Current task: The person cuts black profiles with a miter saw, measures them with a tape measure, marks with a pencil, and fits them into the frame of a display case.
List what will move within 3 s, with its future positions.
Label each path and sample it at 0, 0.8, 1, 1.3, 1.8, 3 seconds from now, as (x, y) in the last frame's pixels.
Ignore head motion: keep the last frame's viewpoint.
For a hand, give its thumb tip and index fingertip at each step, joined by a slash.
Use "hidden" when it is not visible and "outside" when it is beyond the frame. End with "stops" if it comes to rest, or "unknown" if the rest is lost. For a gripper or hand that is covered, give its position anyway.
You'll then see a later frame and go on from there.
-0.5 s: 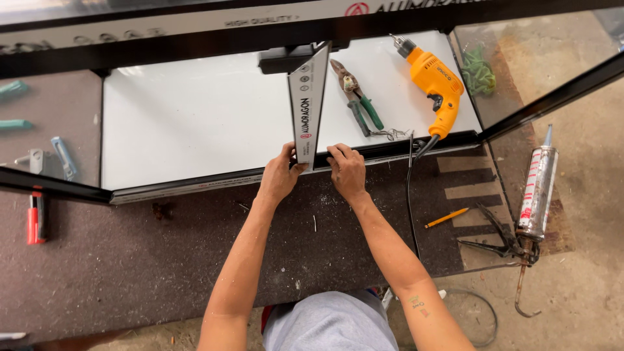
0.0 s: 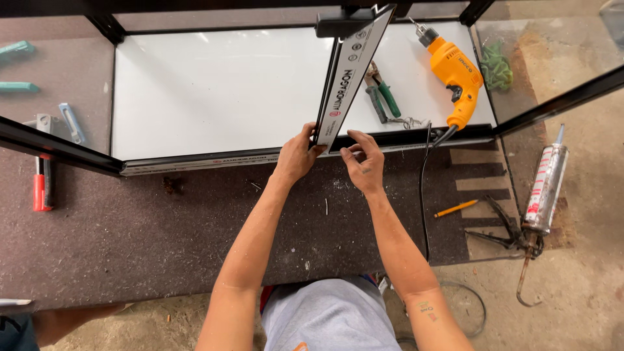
L-shaped black aluminium profile frame with white printed film: (344, 90) (359, 94) (359, 88) (360, 87) (364, 104) (292, 177)
left hand: (324, 145)/(316, 126) (267, 169)/(257, 146) (249, 164)/(242, 149) (248, 162)/(243, 152) (248, 162)/(244, 153) (206, 270)/(216, 251)
right hand: (342, 149)/(349, 132) (349, 167)/(361, 150) (327, 137)/(344, 116) (333, 128)/(342, 118) (334, 136)/(341, 125) (290, 213)/(298, 193)

